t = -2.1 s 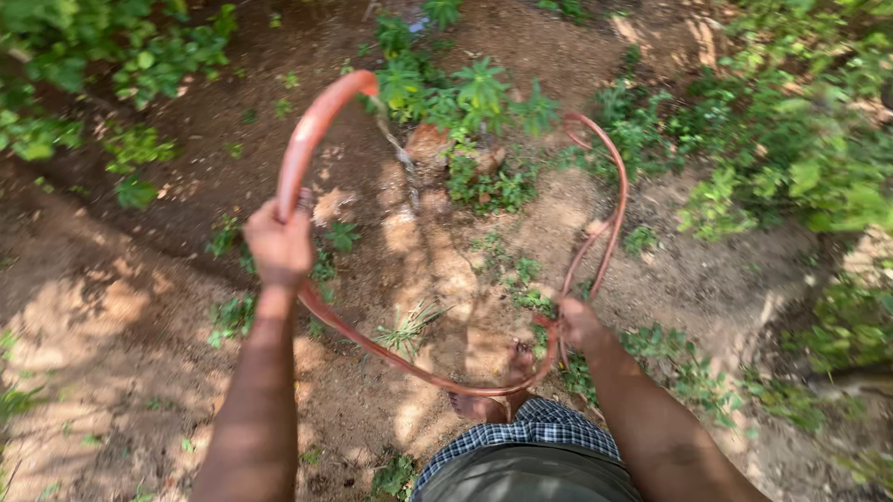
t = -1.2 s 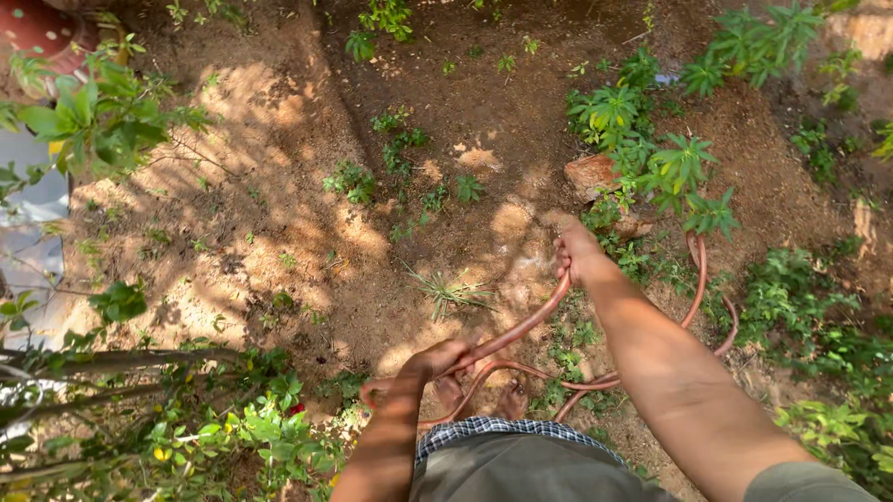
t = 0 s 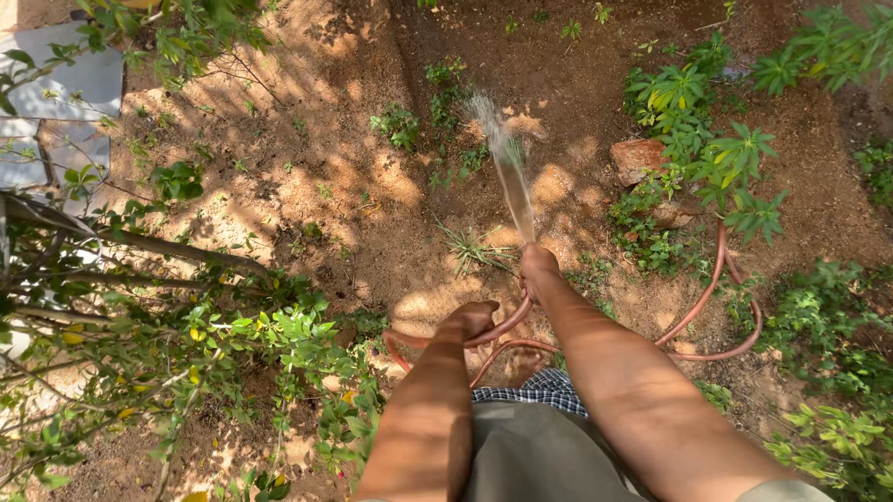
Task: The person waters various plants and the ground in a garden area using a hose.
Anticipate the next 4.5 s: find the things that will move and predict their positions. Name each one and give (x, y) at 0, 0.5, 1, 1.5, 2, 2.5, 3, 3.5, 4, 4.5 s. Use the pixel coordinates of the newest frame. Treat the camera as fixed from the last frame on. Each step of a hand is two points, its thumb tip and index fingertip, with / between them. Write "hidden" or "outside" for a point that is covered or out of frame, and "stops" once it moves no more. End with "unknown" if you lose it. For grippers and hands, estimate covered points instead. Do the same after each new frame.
orange garden hose: (508, 323) (537, 317) (566, 351) (536, 225) (483, 116) (445, 88) (439, 54) (455, 51) (435, 49) (431, 46)
left hand: (490, 320)/(495, 328) (529, 275)/(542, 292) (548, 247)/(576, 265) (519, 209)/(538, 232) (421, 180)/(415, 200) (361, 110)/(351, 87) (334, 41)/outside (384, 33)/outside (358, 35)/(314, 1) (361, 51)/(318, 17)
right hand: (533, 249)/(527, 263) (543, 248)/(532, 259) (550, 245)/(541, 258) (538, 151)/(535, 163) outside outside/(490, 1) outside/(464, 7) outside outside outside

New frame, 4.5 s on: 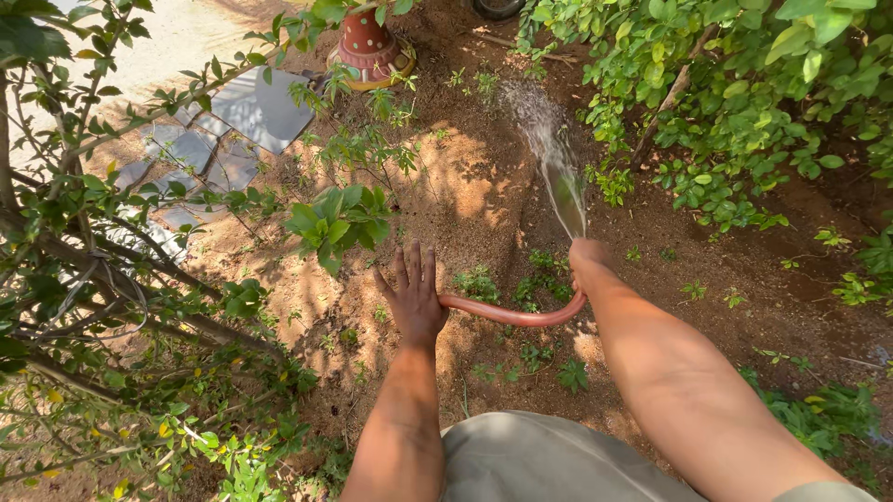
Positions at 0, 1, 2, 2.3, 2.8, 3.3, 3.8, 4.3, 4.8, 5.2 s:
orange garden hose: (519, 318) (526, 319) (525, 309) (527, 305) (533, 300) (534, 299) (536, 305) (538, 296) (536, 300) (530, 302)
left hand: (451, 289)/(428, 248) (453, 295)/(431, 253) (461, 278)/(445, 230) (464, 279)/(453, 221) (466, 273)/(458, 219) (468, 270)/(461, 218) (468, 278)/(464, 221) (469, 273)/(470, 221) (465, 274)/(470, 225) (463, 278)/(464, 227)
right hand: (583, 247)/(578, 259) (590, 248)/(585, 260) (574, 237)/(591, 242) (579, 234)/(589, 243) (586, 231)/(587, 243) (588, 233)/(591, 244) (589, 239)/(588, 244) (584, 242)/(580, 239) (582, 245)/(579, 243) (566, 242)/(562, 240)

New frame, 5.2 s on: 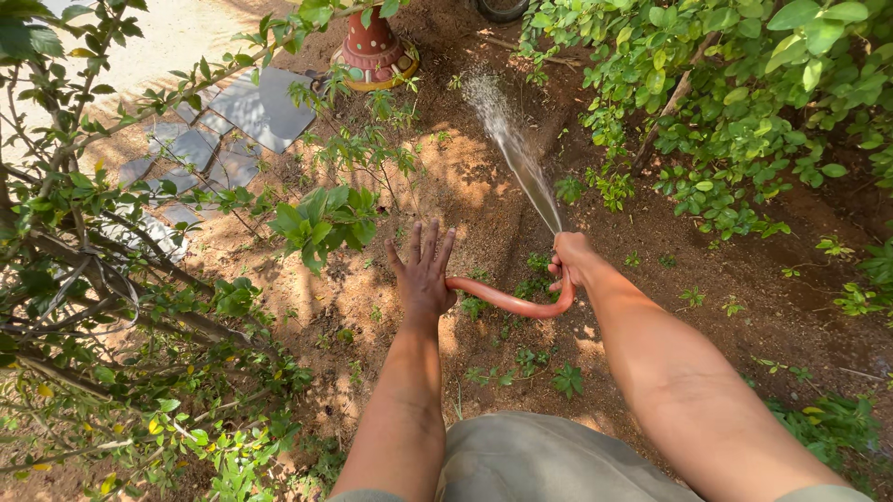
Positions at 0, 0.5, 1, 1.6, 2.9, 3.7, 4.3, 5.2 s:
orange garden hose: (519, 307) (513, 308) (510, 301) (511, 303) (520, 317) (525, 328) (528, 330) (532, 332)
left hand: (451, 281)/(453, 231) (448, 279)/(448, 233) (438, 277)/(440, 232) (438, 283)/(440, 237) (446, 298)/(448, 246) (451, 302)/(454, 251) (453, 304)/(458, 255) (457, 309)/(462, 256)
right hand: (557, 247)/(553, 245) (546, 241)/(542, 241) (547, 230)/(543, 227) (552, 235)/(550, 231) (565, 251)/(559, 252) (578, 270)/(572, 269) (587, 276)/(580, 276) (596, 281)/(591, 279)

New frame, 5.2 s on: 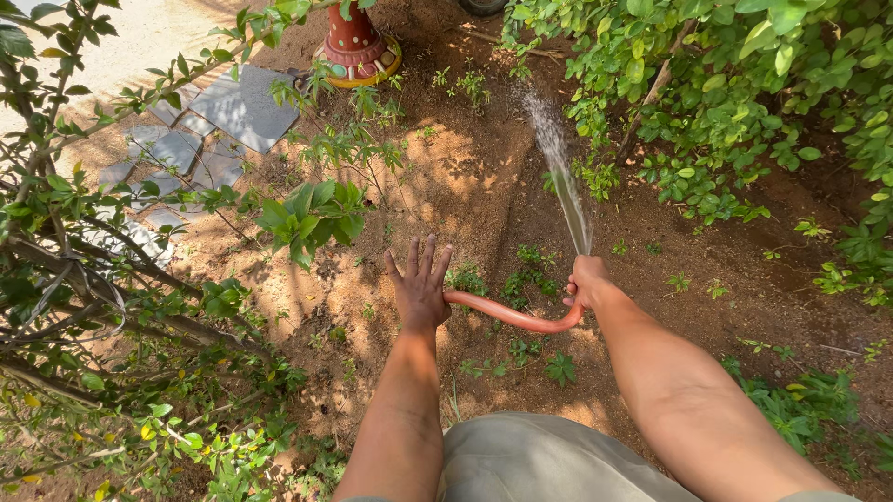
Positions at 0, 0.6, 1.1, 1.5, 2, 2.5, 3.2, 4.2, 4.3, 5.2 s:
left hand: (447, 300)/(450, 248) (444, 302)/(450, 250) (445, 302)/(448, 252) (446, 302)/(448, 254) (447, 302)/(448, 256) (444, 301)/(444, 257) (439, 306)/(440, 262) (432, 307)/(438, 265) stops
right hand: (583, 268)/(578, 266) (584, 269)/(578, 269) (584, 264)/(578, 267) (584, 269)/(577, 273) (581, 273)/(574, 275) (577, 275)/(570, 277) (580, 276)/(572, 280) (561, 261)/(565, 265) (560, 260)/(562, 267) (552, 265)/(552, 273)

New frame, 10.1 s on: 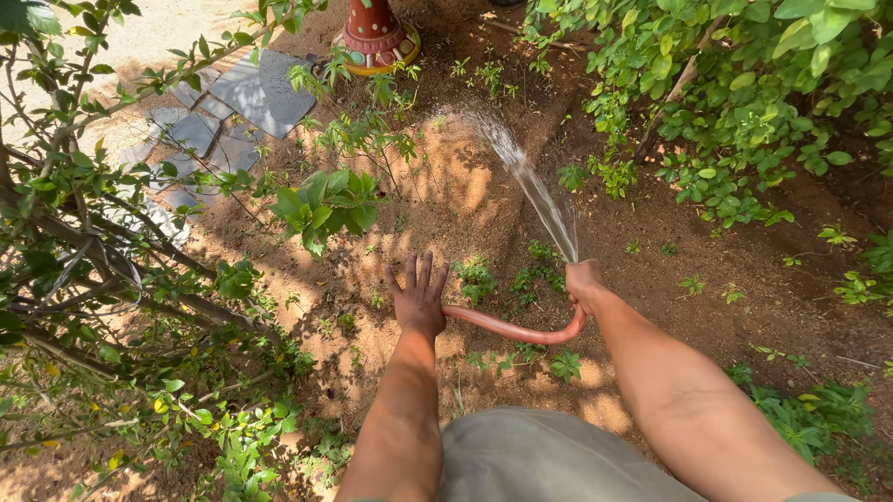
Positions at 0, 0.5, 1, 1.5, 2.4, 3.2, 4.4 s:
right hand: (572, 269)/(570, 279) (568, 266)/(568, 271) (574, 249)/(578, 251) (573, 248)/(580, 248) (572, 240)/(580, 238) (571, 239)/(577, 236) (579, 250)/(582, 251)

